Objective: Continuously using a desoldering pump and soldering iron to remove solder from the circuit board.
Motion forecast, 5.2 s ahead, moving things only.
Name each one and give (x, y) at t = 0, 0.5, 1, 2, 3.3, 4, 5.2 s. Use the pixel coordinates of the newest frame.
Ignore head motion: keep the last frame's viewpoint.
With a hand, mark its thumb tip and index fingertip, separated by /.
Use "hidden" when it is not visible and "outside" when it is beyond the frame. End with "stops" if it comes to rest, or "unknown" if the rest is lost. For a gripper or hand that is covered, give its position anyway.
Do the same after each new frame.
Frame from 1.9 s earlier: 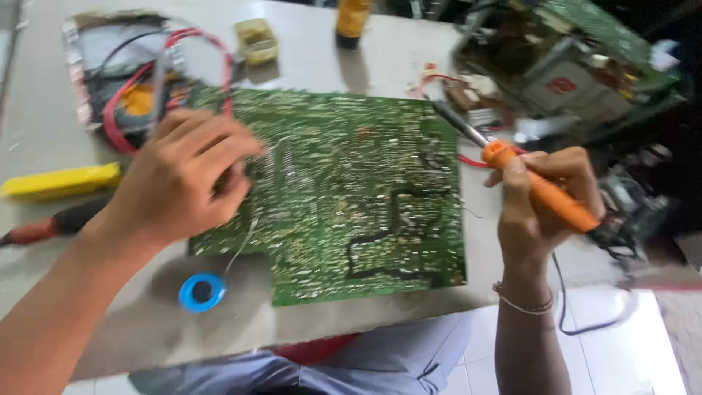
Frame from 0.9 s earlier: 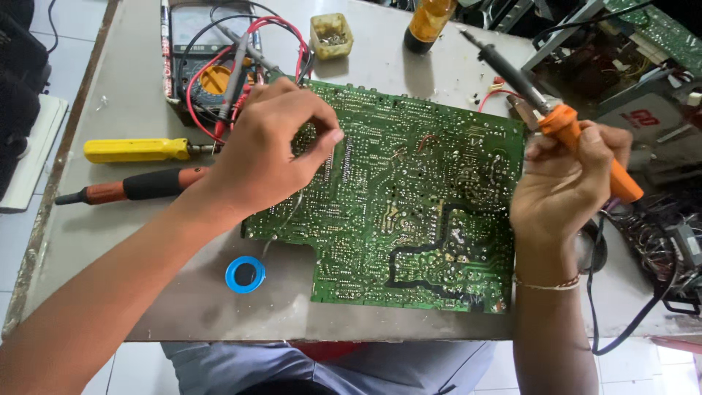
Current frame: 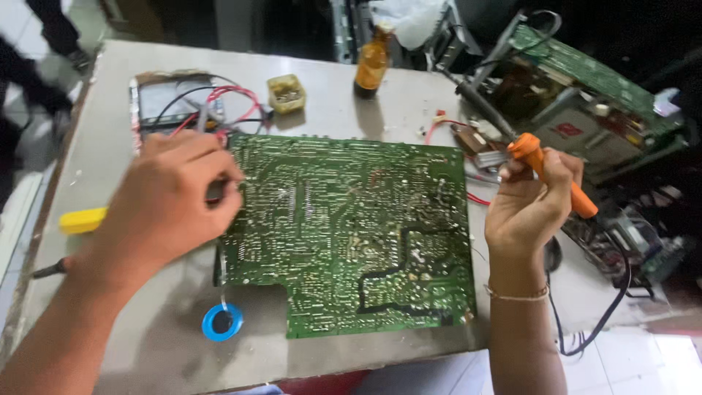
orange-handled soldering iron: (525, 148) (566, 233) outside (639, 272) stops
amber glass bottle: (372, 65) (372, 65) (372, 65) (372, 65) (364, 53) (357, 59) (350, 57)
left hand: (227, 183)/(234, 179) (196, 214)/(185, 223) (191, 203)/(178, 209) (196, 203)/(191, 207) (196, 200)/(202, 195) (202, 196)/(211, 187) (204, 196)/(213, 187)
right hand: (552, 158)/(551, 165) (592, 245)/(592, 256) outside (686, 273)/(668, 286) (356, 39)/(382, 12) (352, 25)/(375, 17) (351, 24)/(364, 20)

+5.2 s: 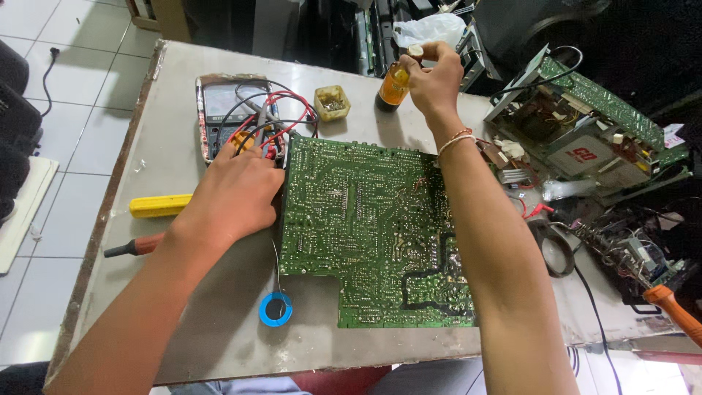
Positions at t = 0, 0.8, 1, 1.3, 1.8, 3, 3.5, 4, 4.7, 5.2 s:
amber glass bottle: (396, 82) (389, 95) (388, 96) (390, 95) (390, 96) (392, 94) (392, 93) stops
right hand: (403, 54)/(414, 52) (388, 75)/(403, 70) (390, 74)/(405, 71) (391, 74)/(408, 73) (398, 75)/(409, 74) (399, 72)/(416, 80) (402, 74)/(417, 80) (396, 70)/(418, 60) (398, 71)/(414, 69) (411, 73)/(421, 67)

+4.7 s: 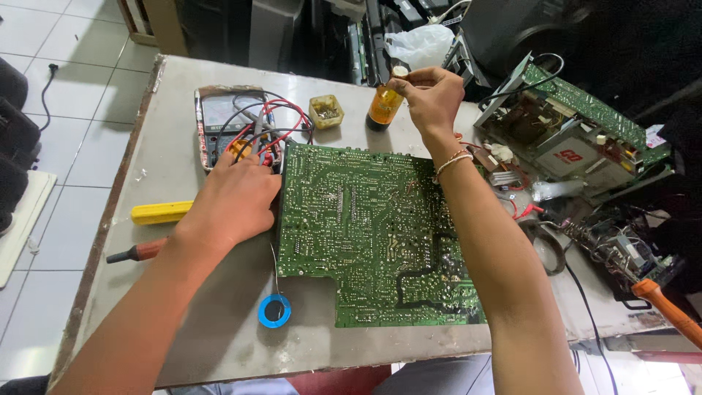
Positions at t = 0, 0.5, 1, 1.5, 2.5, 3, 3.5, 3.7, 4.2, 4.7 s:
left hand: (256, 202)/(266, 198) (265, 205)/(271, 198) (265, 184)/(271, 187) (309, 176)/(315, 144) (304, 173)/(313, 148) stops
right hand: (388, 81)/(403, 78) (401, 82)/(410, 76) (417, 97)/(419, 90) (342, 244)/(340, 192) (341, 245)/(334, 207) (342, 238)/(337, 191) (342, 246)/(335, 212) (340, 240)/(335, 195) (344, 241)/(336, 212) (339, 241)/(336, 198)

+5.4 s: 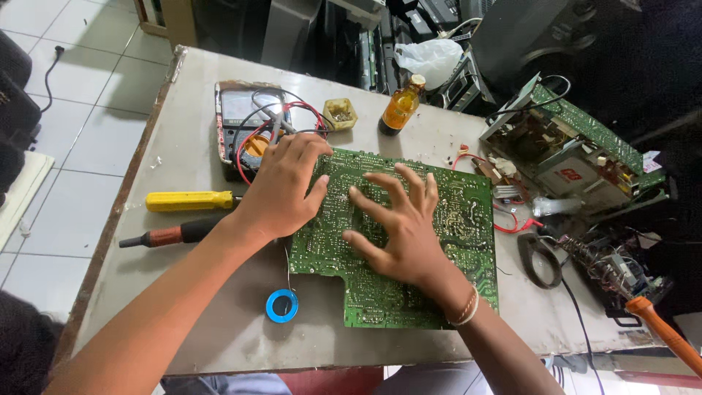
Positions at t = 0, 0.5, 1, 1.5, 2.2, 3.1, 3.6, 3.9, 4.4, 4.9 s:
right hand: (346, 236)/(349, 197) (351, 234)/(347, 197) (348, 243)/(347, 210) (357, 239)/(350, 225) (360, 241)/(348, 214) (389, 167)/(396, 152) (407, 101)/(418, 91) (404, 92)/(424, 93) stops

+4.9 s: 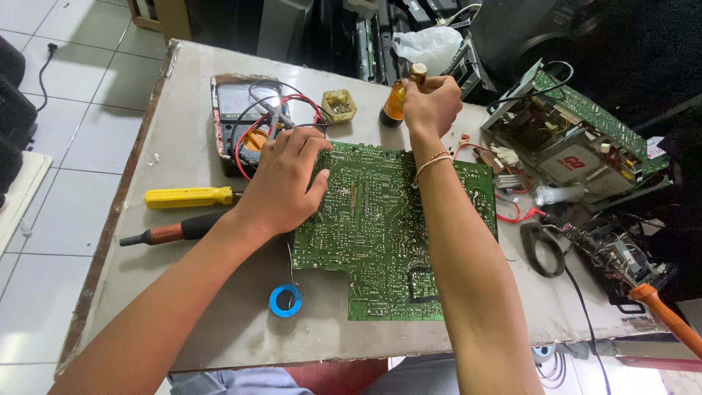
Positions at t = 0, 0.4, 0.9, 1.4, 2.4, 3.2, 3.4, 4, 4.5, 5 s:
right hand: (408, 83)/(424, 82) (409, 85)/(427, 84) (422, 142)/(413, 119) (386, 218)/(361, 207) (373, 217)/(356, 204) (386, 217)/(373, 207) (384, 223)/(374, 217) (391, 246)/(372, 214) (386, 238)/(370, 199) (383, 225)/(370, 183)

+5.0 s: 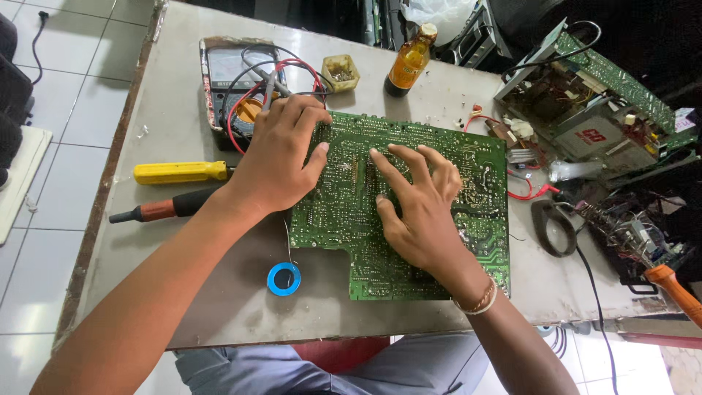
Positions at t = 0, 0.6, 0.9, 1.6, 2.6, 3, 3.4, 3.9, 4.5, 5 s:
right hand: (384, 201)/(371, 155) (380, 218)/(369, 178) (381, 224)/(370, 189) (372, 216)/(366, 179) (374, 190)/(371, 163) (377, 196)/(371, 179) (378, 181)/(373, 158) (377, 201)/(369, 178) (389, 179)/(377, 159) (386, 222)/(369, 182)

